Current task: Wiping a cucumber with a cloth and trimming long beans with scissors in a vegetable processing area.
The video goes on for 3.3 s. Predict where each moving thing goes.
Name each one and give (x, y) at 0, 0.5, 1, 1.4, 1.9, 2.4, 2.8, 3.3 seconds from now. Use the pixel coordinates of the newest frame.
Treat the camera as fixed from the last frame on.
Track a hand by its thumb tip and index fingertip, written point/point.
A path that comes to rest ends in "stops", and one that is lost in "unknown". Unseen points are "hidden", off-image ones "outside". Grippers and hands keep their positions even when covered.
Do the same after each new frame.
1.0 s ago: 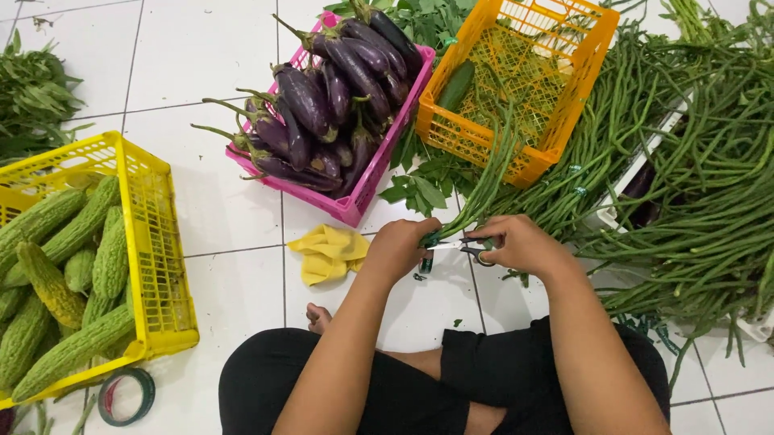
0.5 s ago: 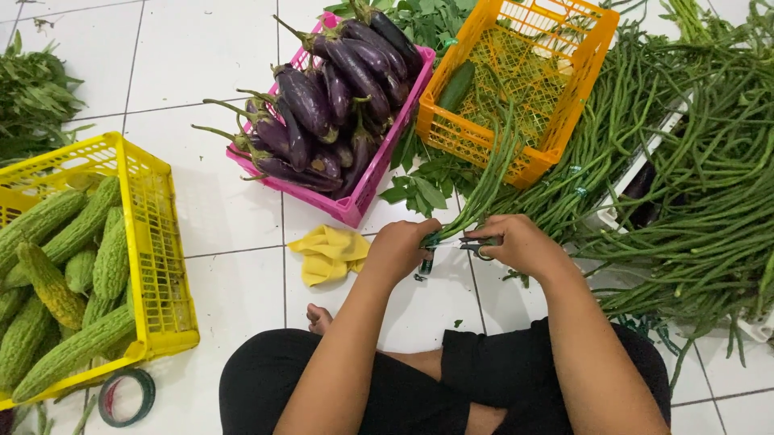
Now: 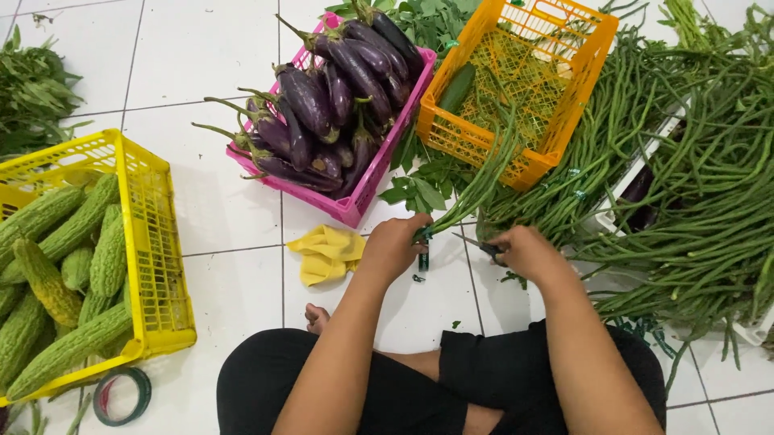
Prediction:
bundle of long beans: (484, 180) (488, 181) (484, 183) (482, 179) (478, 177) (465, 172) (466, 174) (464, 167)
roll of green tape: (423, 256) (430, 257) (445, 265) (452, 262) (449, 263) (448, 265) (447, 267) (440, 287)
left hand: (420, 254)/(431, 225) (424, 251)/(434, 225) (427, 249)/(438, 228) (436, 240)/(431, 220) (429, 237)/(425, 228) (424, 229)/(413, 231) (430, 237)/(420, 231) (431, 230)/(428, 232)
right hand: (498, 261)/(488, 246) (435, 263)/(440, 235) (442, 250)/(441, 240) (448, 246)/(447, 239) (446, 249)/(444, 242) (446, 251)/(440, 245) (445, 251)/(439, 245) (440, 261)/(433, 261)

